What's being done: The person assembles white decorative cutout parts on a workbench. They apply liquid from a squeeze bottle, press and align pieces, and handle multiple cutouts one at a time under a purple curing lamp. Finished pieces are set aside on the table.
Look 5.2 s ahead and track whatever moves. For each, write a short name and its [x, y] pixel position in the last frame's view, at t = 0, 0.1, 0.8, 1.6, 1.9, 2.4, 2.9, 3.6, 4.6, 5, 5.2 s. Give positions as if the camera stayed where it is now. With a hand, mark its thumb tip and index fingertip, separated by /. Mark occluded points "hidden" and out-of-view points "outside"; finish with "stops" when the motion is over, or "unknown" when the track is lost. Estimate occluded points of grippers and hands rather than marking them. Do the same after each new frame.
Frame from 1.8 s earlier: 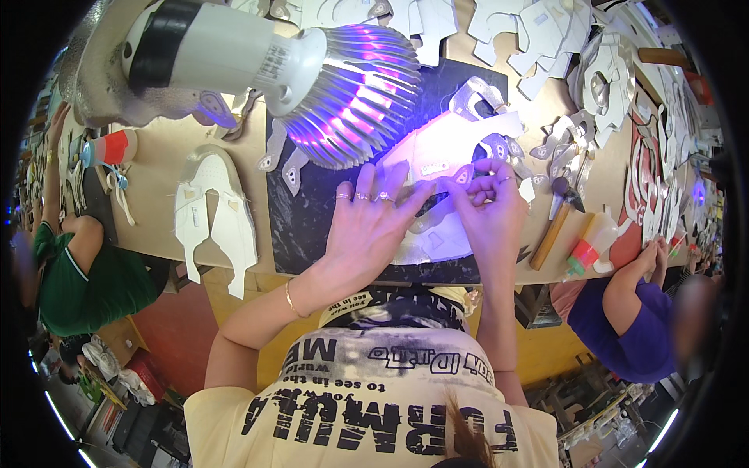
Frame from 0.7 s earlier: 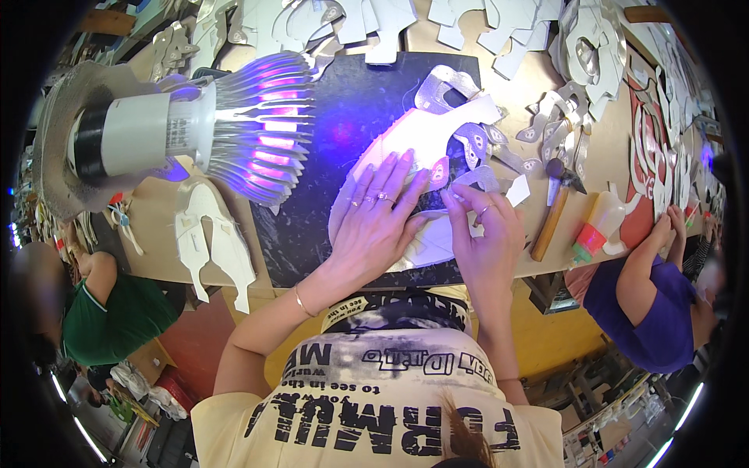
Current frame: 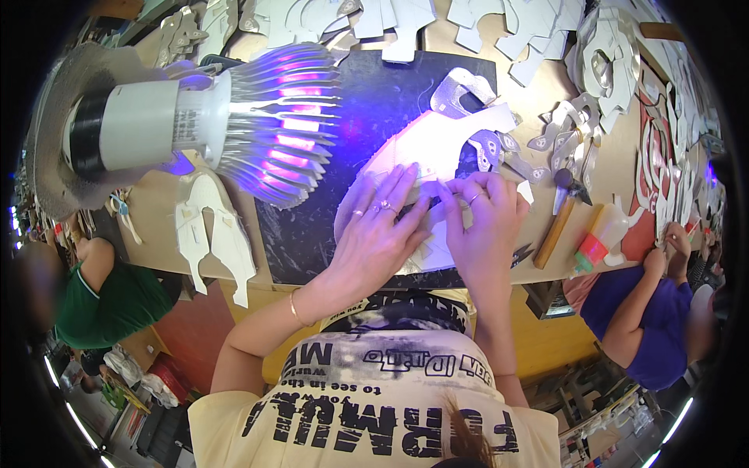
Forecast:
silver eyelet trim strip: [427, 191] [424, 194] [430, 191] [413, 205] [427, 192] [417, 198] [425, 194] [420, 197] [426, 191] stops
left hand: [422, 235]/[426, 200] [415, 244]/[421, 203] [428, 245]/[433, 186] [410, 232]/[401, 196] [409, 231]/[403, 193] [409, 232]/[400, 198] [409, 229]/[405, 194] [407, 229]/[404, 193] [408, 228]/[414, 190] [406, 228]/[413, 191] [408, 227]/[421, 187]
right hand: [445, 194]/[452, 186] [433, 211]/[437, 200] [448, 189]/[455, 186] [411, 221]/[418, 208] [440, 194]/[452, 186] [427, 202]/[435, 191] [433, 195]/[450, 169] [438, 208]/[433, 192] [437, 190]/[446, 182] [443, 186]/[450, 177] [443, 185]/[452, 174]

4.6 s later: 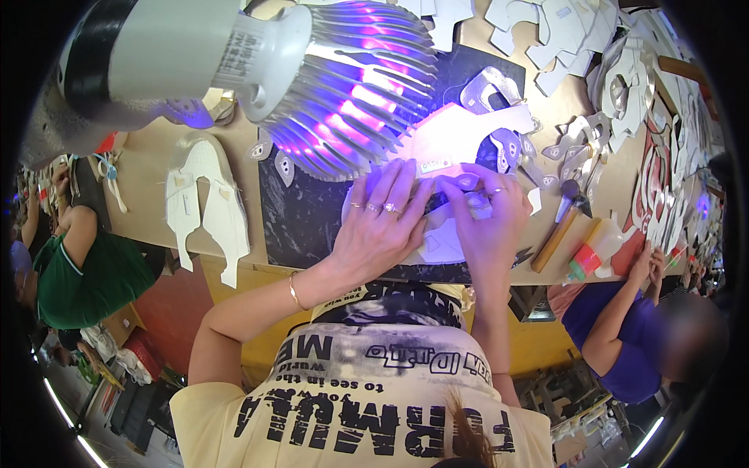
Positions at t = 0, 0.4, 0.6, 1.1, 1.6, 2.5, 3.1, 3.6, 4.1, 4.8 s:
silver eyelet trim strip: [440, 184] [445, 182] [445, 182] [448, 182] [455, 181] [455, 182] [454, 182] [455, 196] [445, 205] [445, 205]
left hand: [415, 219]/[428, 181] [413, 219]/[427, 182] [415, 217]/[436, 178] [415, 218]/[443, 180] [415, 216]/[444, 177] [419, 212]/[445, 171] [416, 212]/[439, 176] [419, 206]/[439, 170] stops
right hand: [452, 184]/[462, 177] [458, 180]/[465, 172] [458, 179]/[468, 170] [470, 179]/[474, 166] [465, 180]/[469, 167] [461, 183]/[466, 163] [460, 185]/[462, 167] [471, 190]/[468, 160] [489, 185]/[487, 151] [465, 196]/[458, 157]

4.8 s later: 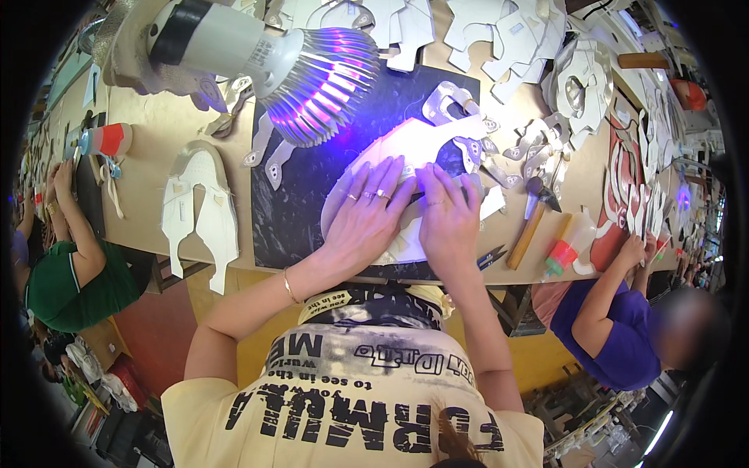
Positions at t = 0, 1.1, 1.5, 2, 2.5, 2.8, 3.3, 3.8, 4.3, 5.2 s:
white shoe upper with silver toe edge: [400, 187] [400, 187] [391, 205] [404, 158] stops
silver eyelet trim strip: [410, 191] [410, 191] [391, 211] [409, 166] [412, 157] stops
wooden-handled hammer: [530, 225] [530, 225] [541, 218] [492, 235] [469, 222] [469, 209] [446, 190] [477, 148] [416, 151] [551, 219]
left hand: [395, 212]/[413, 176] [355, 202]/[340, 153] [296, 207]/[317, 177] [417, 119]/[444, 91] [397, 210]/[415, 177] [393, 214]/[413, 187] [395, 217]/[413, 187] [398, 220]/[415, 190] [399, 223]/[416, 193] [335, 183]/[327, 168]
right hand: [434, 198]/[424, 162] [532, 203]/[555, 200] [530, 217]/[537, 212] [483, 242]/[498, 218] [459, 235]/[468, 200] [462, 220]/[477, 184] [445, 203]/[450, 165] [467, 165]/[482, 125] [428, 164]/[431, 124] [533, 220]/[543, 211]

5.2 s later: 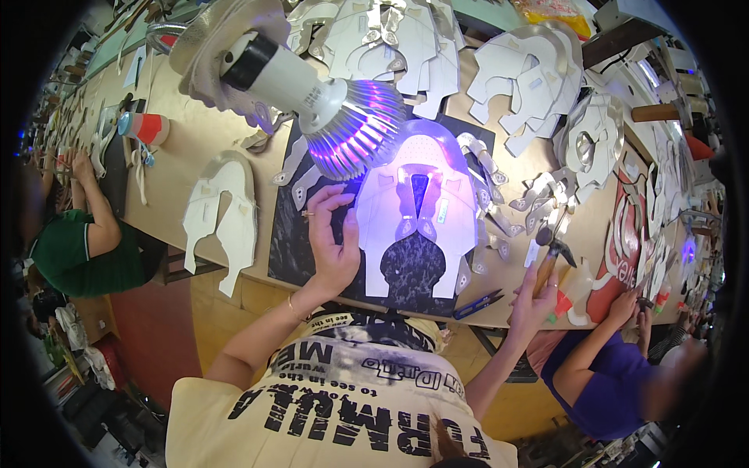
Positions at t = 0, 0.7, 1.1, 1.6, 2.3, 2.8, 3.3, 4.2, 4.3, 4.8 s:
white shoe upper with silver toe edge: [419, 199] [419, 199] [419, 199] [417, 197] [418, 211] [438, 222] [459, 235] [691, 154] [675, 107] [406, 33]
silver eyelet trim strip: [426, 199] [426, 199] [426, 199] [426, 205] [427, 214] [448, 235] [474, 245] hidden hidden hidden
wooden-handled hammer: [547, 267] [538, 281] stops
left hand: [353, 212]/[348, 198] [393, 240]/[394, 218] [396, 223]/[398, 186] [439, 246]/[435, 183] [376, 185]/[376, 164] [376, 185]/[391, 174] [407, 203]/[431, 199] [410, 279]/[419, 249] [411, 279]/[421, 250] [399, 275]/[411, 250]
right hand: [532, 267]/[543, 260] [537, 279]/[550, 278] [489, 237]/[500, 224] [517, 241]/[525, 234] [463, 205]/[467, 192] [506, 228]/[496, 209] [519, 242]/[512, 218] [692, 242]/[690, 220] [692, 209]/[688, 200] [450, 48]/[489, 38]

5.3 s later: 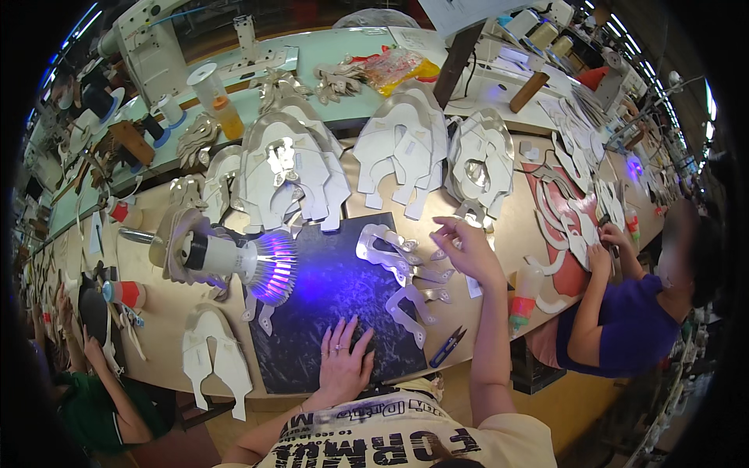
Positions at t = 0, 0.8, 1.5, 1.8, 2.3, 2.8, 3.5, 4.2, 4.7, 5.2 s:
bunch of white shoe uppers: [482, 161] [482, 161] [479, 161] [484, 159] [510, 173] [502, 167] [501, 172] [520, 155] [596, 138] [594, 164]
left hand: [371, 354]/[370, 330] [363, 355]/[362, 332] [364, 354]/[361, 331] [364, 354]/[363, 331] [364, 356]/[362, 333] [363, 353]/[362, 331] [361, 354]/[361, 331] [361, 355]/[363, 333] [440, 199]/[430, 197] [452, 185]/[444, 175]
right hand: [433, 239]/[436, 223] [499, 163]/[520, 161] [496, 166]/[512, 163] [501, 166]/[516, 160] [534, 187]/[538, 187] [523, 176]/[525, 174] [514, 177]/[536, 180] [536, 151]/[549, 146] [615, 158]/[622, 160] [607, 185]/[606, 177]

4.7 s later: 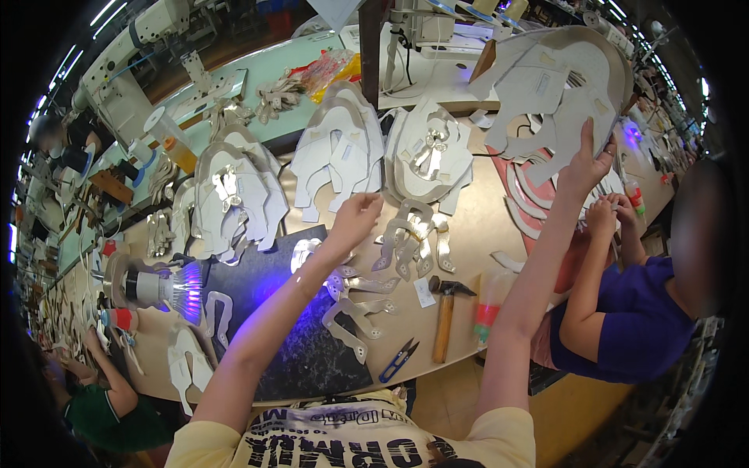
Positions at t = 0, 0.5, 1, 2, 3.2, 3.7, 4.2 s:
bunch of white shoe uppers: [559, 99] [569, 133] [557, 137] hidden [425, 152] stops
white shoe uppers with silver trim: [429, 152] [432, 152] [434, 145] [382, 223] [360, 281] [394, 282] [398, 289]
left hand: [382, 201]/[378, 200] [400, 183]/[392, 174] [390, 166]/[386, 162] [259, 246]/[264, 237] [243, 267]/[270, 253] [261, 269]/[294, 261] [300, 307]/[306, 278]
right hand: [588, 121]/[601, 122] [587, 156]/[588, 148] [579, 160]/[575, 149] [477, 135]/[490, 126] [392, 327]/[384, 321] [423, 298]/[412, 289] [401, 291]/[397, 270]

